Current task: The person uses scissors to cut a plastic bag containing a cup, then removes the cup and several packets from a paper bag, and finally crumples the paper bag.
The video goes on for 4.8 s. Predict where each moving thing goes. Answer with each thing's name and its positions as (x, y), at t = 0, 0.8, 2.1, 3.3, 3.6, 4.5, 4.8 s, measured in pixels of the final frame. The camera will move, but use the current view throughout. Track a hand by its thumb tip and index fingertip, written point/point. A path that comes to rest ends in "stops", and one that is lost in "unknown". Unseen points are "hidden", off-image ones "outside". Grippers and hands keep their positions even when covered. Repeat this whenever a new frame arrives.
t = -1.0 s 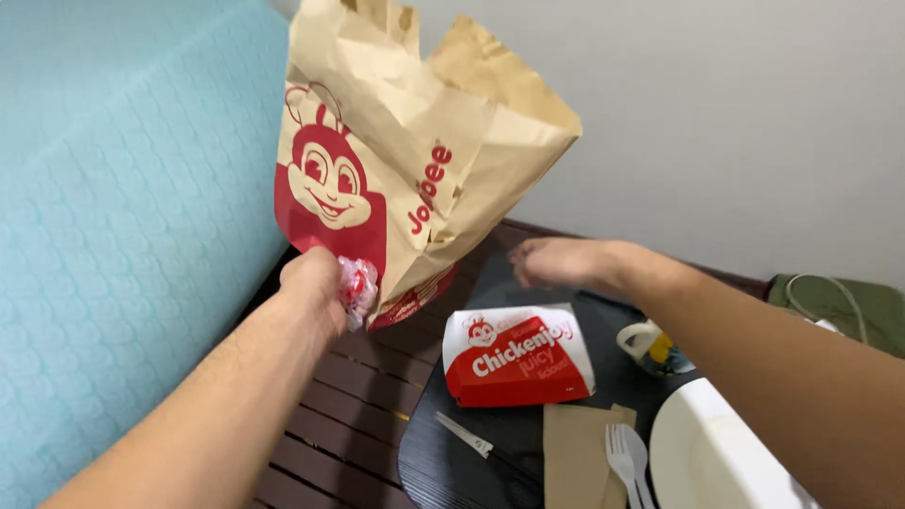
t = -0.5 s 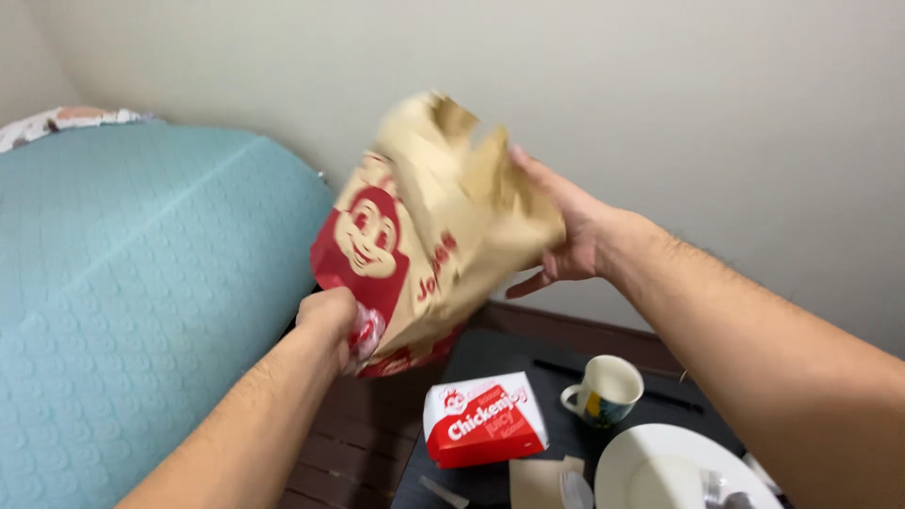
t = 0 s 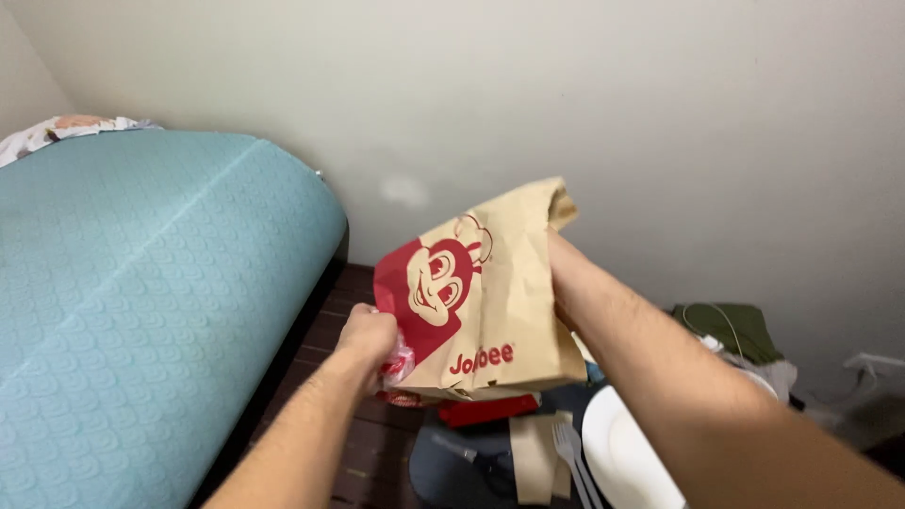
brown Jollibee paper bag: (481, 300) (476, 335) (467, 382) (436, 341) (478, 349) (494, 295) (468, 267)
crumpled red and clear plastic wrapper: (397, 362) hidden (480, 354) hidden hidden hidden hidden
left hand: (388, 328)/(388, 313) (406, 240)/(414, 262) (473, 288)/(444, 193) (454, 254)/(467, 259) (473, 276)/(446, 238) (515, 305)/(469, 282) (495, 282)/(469, 266)
right hand: (490, 216)/(473, 233) (533, 323)/(542, 306) (522, 271)/(487, 279) (443, 309)/(449, 260) (471, 280)/(473, 262) (480, 236)/(478, 229) (512, 258)/(515, 253)

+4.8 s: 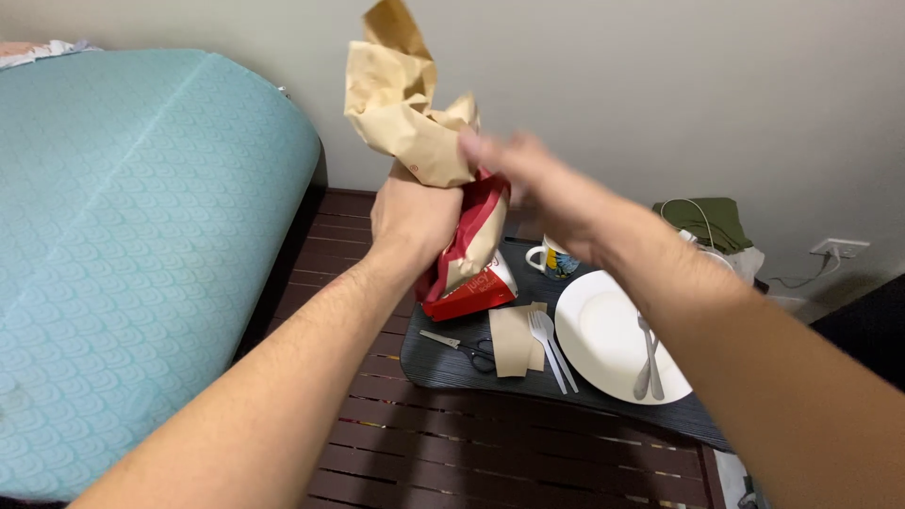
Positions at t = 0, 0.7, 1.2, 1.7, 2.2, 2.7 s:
brown Jollibee paper bag: (436, 163) (480, 148) (571, 181) (840, 156) outside hidden
left hand: (464, 175)/(437, 163) (514, 166)/(494, 132) (580, 172)/(587, 142) (755, 192)/(795, 165) outside unknown
right hand: (479, 139)/(486, 145) (506, 222)/(486, 198) (550, 188)/(524, 211) outside/(782, 110) outside unknown

